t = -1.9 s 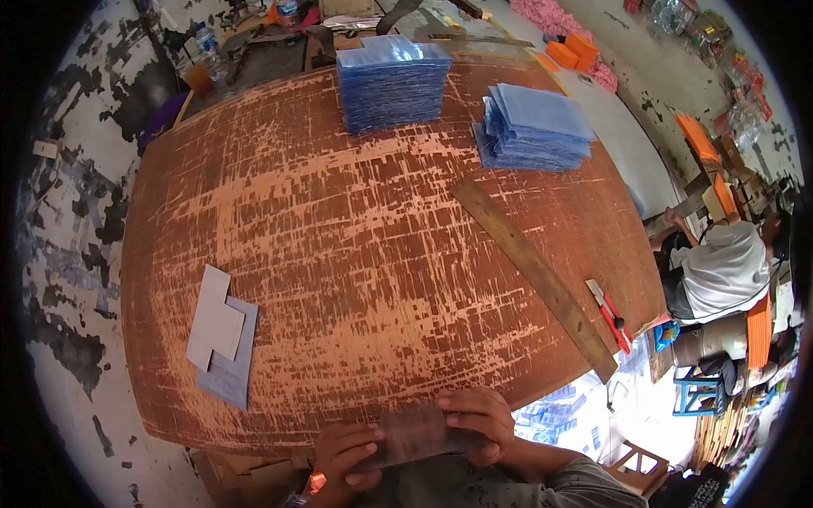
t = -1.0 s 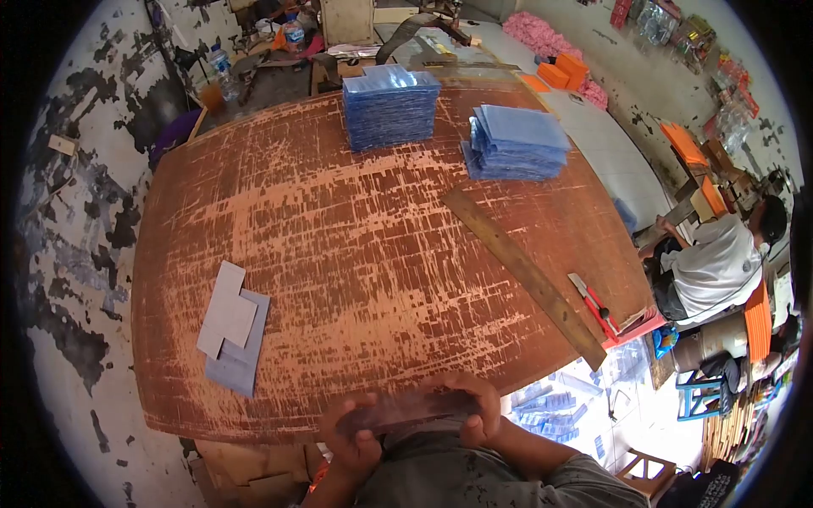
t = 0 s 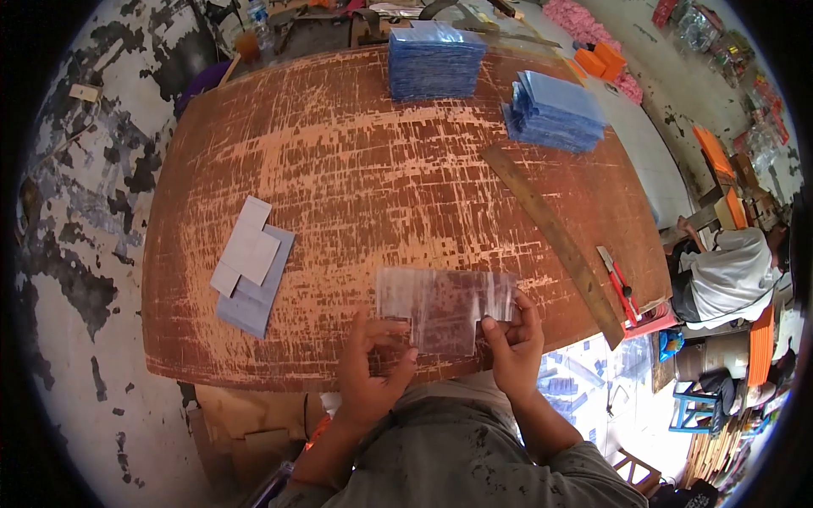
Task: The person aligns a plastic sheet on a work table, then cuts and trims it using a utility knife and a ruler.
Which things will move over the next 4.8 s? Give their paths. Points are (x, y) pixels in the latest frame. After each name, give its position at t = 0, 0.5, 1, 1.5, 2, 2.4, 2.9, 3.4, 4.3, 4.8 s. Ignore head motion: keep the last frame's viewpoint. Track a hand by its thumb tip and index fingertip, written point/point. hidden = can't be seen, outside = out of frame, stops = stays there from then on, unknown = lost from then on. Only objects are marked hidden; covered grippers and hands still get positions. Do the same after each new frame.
left hand: (411, 355)/(366, 303) (425, 354)/(407, 323) (425, 355)/(418, 331) (423, 354)/(424, 335) (423, 354)/(422, 338) (423, 353)/(422, 337) (423, 355)/(420, 335) (422, 355)/(420, 339) stops
right hand: (486, 319)/(506, 287) (488, 319)/(510, 286) (488, 320)/(510, 284) (489, 318)/(513, 285) (489, 319)/(512, 286) (489, 319)/(512, 286) (488, 319)/(512, 287) (488, 319)/(512, 285) (513, 315)/(505, 293) (511, 315)/(503, 306)

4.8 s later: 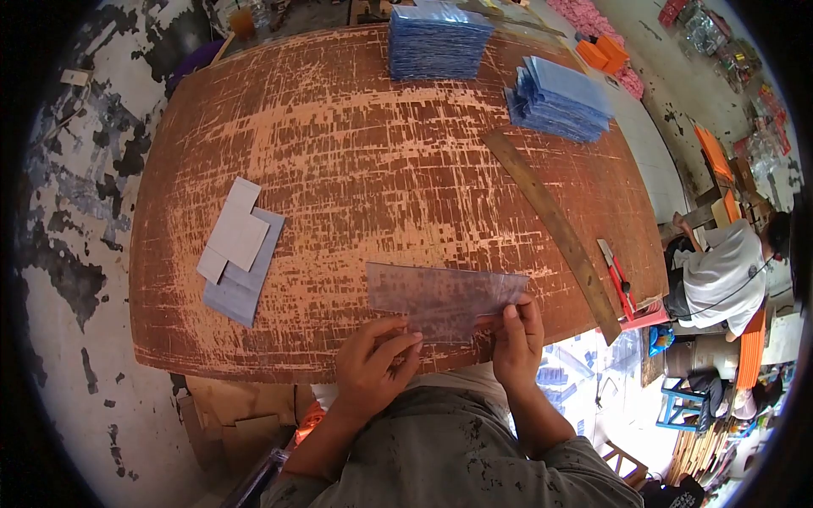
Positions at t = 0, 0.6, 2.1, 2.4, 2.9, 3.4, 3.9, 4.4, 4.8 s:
notched clear plastic sheet: (446, 298) (445, 315) (449, 319) (448, 320) (449, 318) stops
left hand: (415, 346)/(415, 337) (412, 344)/(407, 330) (406, 347)/(367, 296) stops
right hand: (510, 308)/(502, 297) (508, 315)/(500, 307) (499, 329)/(516, 271) (490, 333)/(510, 276) (499, 323)/(507, 275) (494, 318)/(492, 289) (492, 316)/(488, 300) stops

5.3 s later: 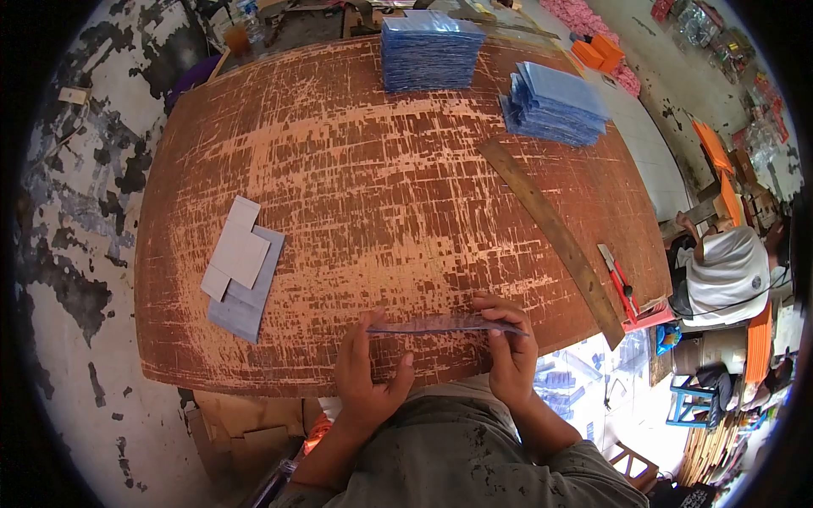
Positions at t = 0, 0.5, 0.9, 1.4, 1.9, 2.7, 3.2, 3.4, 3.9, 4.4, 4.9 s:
notched clear plastic sheet: (446, 326) (446, 327) (433, 341) (410, 368) (456, 136) (430, 20) (426, 19) (426, 20) (427, 20) (435, 20) (435, 20)
left hand: (406, 354)/(366, 313) (404, 355)/(365, 314) (398, 366)/(354, 321) (386, 370)/(354, 346) (393, 367)/(346, 326) (406, 354)/(375, 319) (404, 355)/(374, 318) (403, 355)/(375, 320) (402, 356)/(376, 322) (403, 357)/(384, 329) (395, 358)/(394, 347)
right hand: (491, 327)/(487, 313) (492, 330)/(486, 313) (511, 353)/(479, 327) (459, 413)/(443, 367) (516, 187)/(506, 134) (465, 36)/(450, 17) (459, 32)/(444, 15) (459, 37)/(443, 17) (459, 40)/(442, 19) (490, 25)/(471, 2) (543, 320)/(534, 302)

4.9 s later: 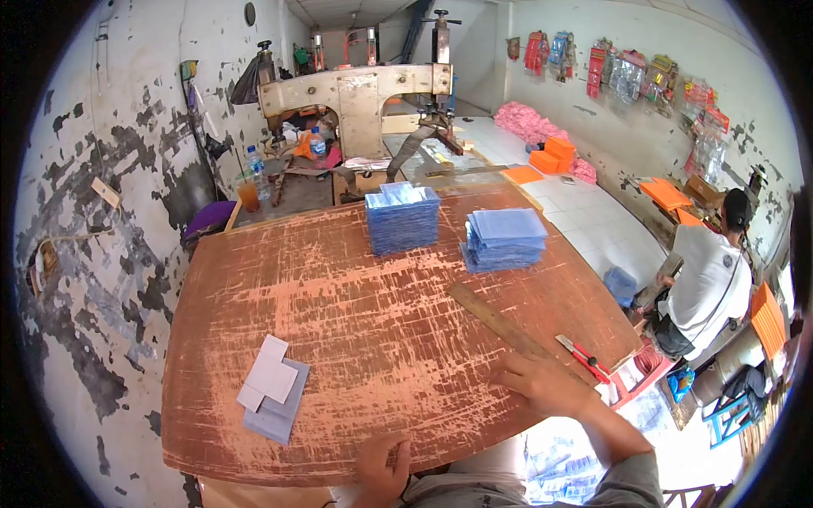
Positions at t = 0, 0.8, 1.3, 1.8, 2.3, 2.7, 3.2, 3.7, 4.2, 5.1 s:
left hand: (403, 445)/(400, 437) (463, 478)/(437, 428) (334, 482)/(284, 411) (474, 484)/(444, 418) (452, 498)/(401, 450) (453, 495)/(419, 424) (448, 506)/(393, 444) (413, 503)/(365, 425) (463, 495)/(434, 438) (262, 412)/(238, 388)
right hand: (506, 395)/(493, 384) (412, 443)/(385, 440) (403, 484)/(371, 442) (481, 471)/(439, 406) (457, 466)/(396, 420) (438, 507)/(397, 438) (459, 500)/(411, 429) outside/(383, 465) (448, 498)/(405, 433) (477, 431)/(479, 404)

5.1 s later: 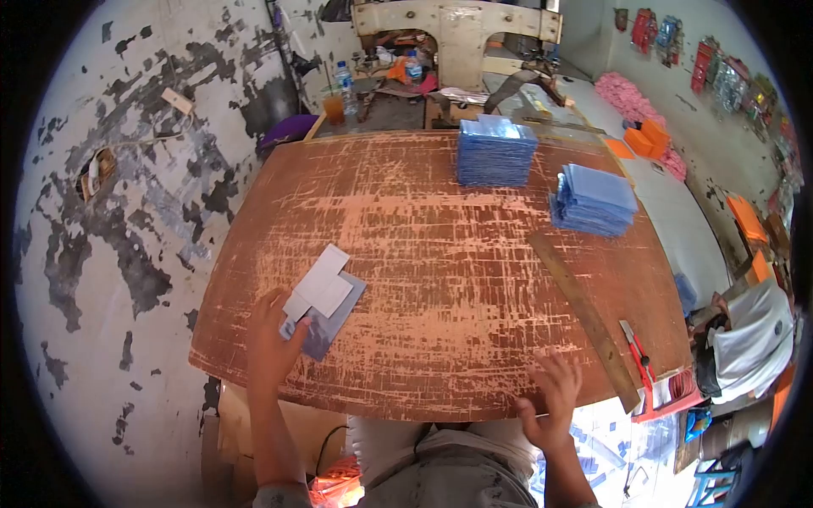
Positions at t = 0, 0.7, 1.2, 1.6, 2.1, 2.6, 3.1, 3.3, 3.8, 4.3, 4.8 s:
white T-shaped cardboard template: (319, 284) (304, 278) (289, 278) stops
rectangular clear plastic sheet: (330, 315) (330, 315) (332, 302) (330, 302) (463, 351) (491, 362) (636, 299) (636, 296) (641, 302) (520, 344) (472, 363)
left hand: (303, 323)/(284, 294) (296, 311)/(277, 290) (337, 341)/(295, 303) (328, 337)/(292, 299) (440, 399)/(421, 341) (447, 414)/(434, 350) (406, 397)/(377, 350) (405, 395)/(379, 350) (405, 394)/(380, 351) (398, 396)/(390, 357) (417, 387)/(408, 353)
right hand: (519, 398)/(531, 369) (525, 388)/(538, 370) (528, 387)/(541, 372) (528, 388)/(541, 373) (527, 387)/(542, 355) (540, 365)/(539, 350) (647, 333)/(652, 323) (649, 333)/(652, 323) (649, 334)/(653, 325) (556, 358)/(552, 346) (514, 381)/(512, 358)

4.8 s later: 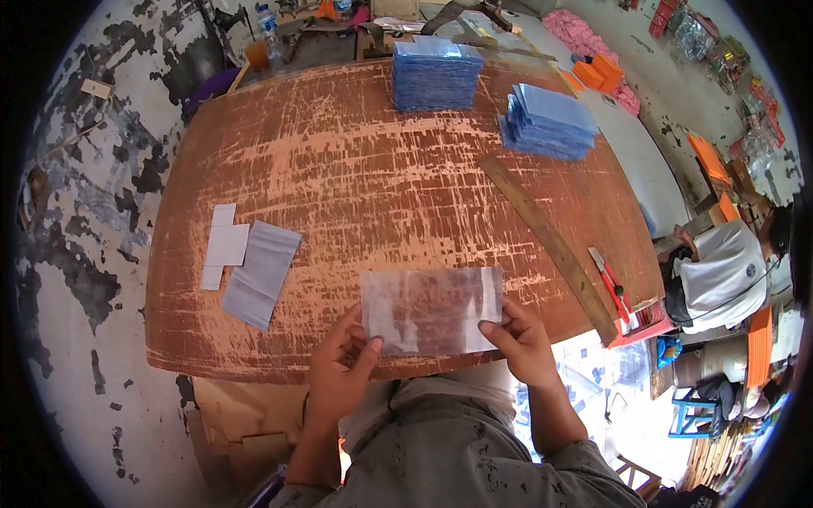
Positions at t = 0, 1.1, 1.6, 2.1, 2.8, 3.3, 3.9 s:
rectangular clear plastic sheet: (432, 311) (410, 315) (409, 314) (410, 313) (392, 320) (391, 319) (386, 322)
red utility knife: (610, 284) (610, 284) (610, 284) (605, 279) (626, 274) (453, 333) (417, 319)
left hand: (374, 344)/(358, 306) (352, 343)/(337, 309) (388, 352)/(377, 309) (402, 355)/(390, 290) (403, 360)/(362, 307) (407, 345)/(378, 293) (417, 350)/(390, 300)
right hand: (483, 324)/(477, 298) (478, 329)/(477, 302) (564, 290)/(572, 273) (612, 291)/(617, 277) (624, 293)/(636, 277) (464, 353)/(465, 338) (441, 346)/(454, 340)

